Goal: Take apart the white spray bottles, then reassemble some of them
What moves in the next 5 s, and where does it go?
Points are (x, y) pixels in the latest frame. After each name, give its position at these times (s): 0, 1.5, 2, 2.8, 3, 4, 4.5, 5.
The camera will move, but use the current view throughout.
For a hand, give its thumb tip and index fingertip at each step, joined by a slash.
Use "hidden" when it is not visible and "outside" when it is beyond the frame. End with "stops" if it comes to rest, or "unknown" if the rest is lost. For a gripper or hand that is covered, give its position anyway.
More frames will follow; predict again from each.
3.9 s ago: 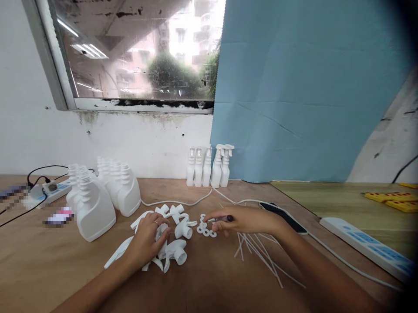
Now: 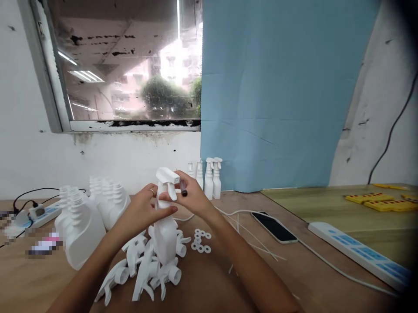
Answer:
dark-handled screwdriver: (183, 189) (170, 181) (235, 149) (225, 157) (224, 159) (245, 164) (243, 196) (230, 202)
white plastic bottle: (165, 237) (133, 278) (112, 242) (92, 236) (94, 239) (94, 240) (97, 245) (88, 239)
white trigger spray head: (167, 178) (186, 186) (254, 141) (231, 144) (230, 146) (227, 151) (223, 188) (216, 195)
thin white dip tube: hidden hidden (218, 197) (228, 213) (229, 215) (216, 215) (236, 238) (235, 240)
left hand: (173, 205)/(169, 196) (151, 255)/(177, 235) (122, 208)/(127, 192) (95, 209)/(97, 198) (96, 210)/(97, 201) (93, 209)/(94, 201) (105, 203)/(99, 200) (142, 220)/(145, 211)
right hand: (160, 196)/(166, 182) (212, 196)/(170, 184) (263, 139)/(233, 140) (239, 145)/(218, 154) (239, 146)/(217, 155) (223, 156)/(213, 155) (223, 188)/(223, 197) unknown

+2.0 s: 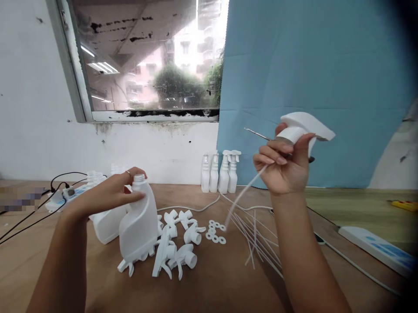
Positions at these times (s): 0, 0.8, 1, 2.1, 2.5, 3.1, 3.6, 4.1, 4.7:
dark-handled screwdriver: (268, 139) (255, 148) (253, 151) (280, 157) (269, 192) (252, 197) (240, 201) (226, 198) (231, 204)
white plastic bottle: (138, 224) (118, 217) (119, 220) (120, 221) (122, 225) (118, 220) stops
white trigger spray head: (304, 128) (272, 132) (270, 134) (261, 139) (246, 181) (239, 188) (233, 193) (190, 181) (183, 183)
thin white dip tube: (243, 191) (255, 208) (257, 211) (241, 209) (259, 234) (256, 237) (254, 239) hidden hidden
left hand: (145, 195)/(148, 180) (120, 194)/(120, 184) (120, 195)/(120, 186) (118, 193)/(118, 187) (127, 189)/(122, 186) (163, 207)/(165, 200) (194, 217)/(201, 200) (192, 188)/(196, 187) (192, 182)/(194, 191)
right hand: (308, 128)/(267, 129) (275, 135)/(246, 145) (275, 135)/(245, 145) (254, 146)/(241, 146) (246, 182)/(244, 192) unknown

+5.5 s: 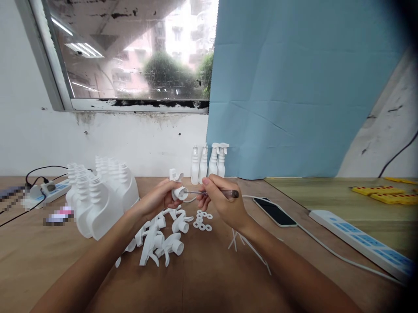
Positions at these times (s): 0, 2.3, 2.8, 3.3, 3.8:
dark-handled screwdriver: (216, 192) (191, 144) (184, 139) (213, 162) (195, 174)
white trigger spray head: (177, 185) (162, 224) stops
white plastic bottle: (195, 170) (195, 170) (185, 169) (170, 202) (171, 211)
white trigger spray head: (195, 150) hidden (187, 144) (174, 158) (177, 164)
right hand: (202, 179)/(203, 195) (191, 145)/(193, 145) (184, 143)/(189, 141) (181, 153)/(179, 155) (170, 174)/(185, 171)

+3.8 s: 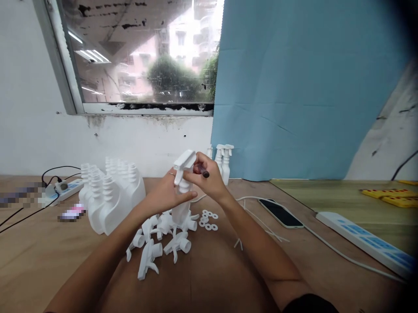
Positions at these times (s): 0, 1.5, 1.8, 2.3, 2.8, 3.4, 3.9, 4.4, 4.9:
dark-handled screwdriver: (204, 173) (193, 167) (209, 172) (260, 152) (259, 149) (228, 155) (219, 166) (213, 168) (203, 170)
white plastic bottle: (181, 207) (169, 190) (169, 191) (152, 190) (147, 196) (146, 199) (145, 183) stops
white trigger spray head: (185, 163) (181, 163) (191, 166) (252, 124) (250, 124) (214, 140) (207, 169) (196, 170) (167, 179)
thin white dip tube: hidden hidden hidden (208, 159) (223, 169) (221, 186) (245, 216) hidden hidden
left hand: (193, 192)/(189, 175) (174, 182)/(174, 173) (170, 185)/(175, 176) (154, 181)/(148, 180) (147, 183)/(144, 177) (148, 178)/(144, 163) (162, 173)/(159, 164) (179, 173)/(177, 169) (170, 169)/(172, 174)
right hand: (180, 172)/(194, 170) (178, 172)/(185, 164) (194, 175)/(184, 163) (246, 139)/(234, 128) (242, 133)/(228, 132) (210, 149)/(215, 156) (208, 171)/(216, 172) (199, 172)/(197, 170) (195, 157)/(188, 170)

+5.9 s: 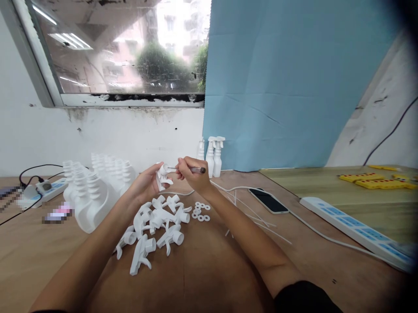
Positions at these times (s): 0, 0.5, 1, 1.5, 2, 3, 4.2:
dark-handled screwdriver: (189, 170) (189, 165) (194, 169) (190, 173) (184, 177) (187, 166) (191, 169)
white trigger spray head: (162, 176) (166, 183) (164, 177) (158, 178) (155, 176) (159, 179) (164, 187)
left hand: (166, 165)/(167, 168) (173, 174)/(172, 177) (168, 168)/(167, 172) (163, 168)/(162, 169) (159, 166)/(159, 168) (163, 172)/(166, 175) (173, 182)/(169, 181)
right hand: (179, 159)/(180, 174) (183, 154)/(182, 168) (179, 159)/(180, 175) (175, 165)/(175, 177) (176, 166)/(172, 177) (181, 153)/(175, 169) (175, 174)/(182, 185)

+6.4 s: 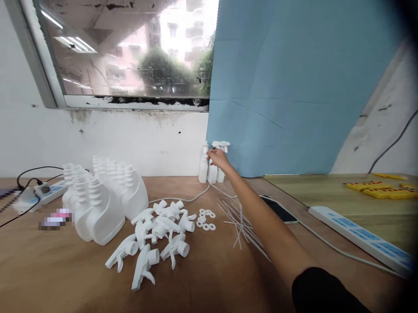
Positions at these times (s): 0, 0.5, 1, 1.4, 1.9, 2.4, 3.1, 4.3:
dark-handled screwdriver: (212, 150) (198, 148) (206, 133) (207, 171) (196, 178) (194, 169) (201, 159) (204, 155)
white plastic bottle: (203, 170) (202, 170) (195, 168) (185, 204) (172, 218) (170, 215) (168, 200) (157, 204)
white trigger spray head: (205, 148) (202, 147) (195, 134) hidden hidden (170, 171) (190, 155) (201, 159)
right hand: (208, 152)/(206, 155) (200, 150)/(201, 145) (204, 137)/(199, 130) (197, 152)/(195, 145) (170, 171)/(178, 153) (175, 184)/(172, 162) (174, 164)/(181, 163) (180, 171)/(176, 159)

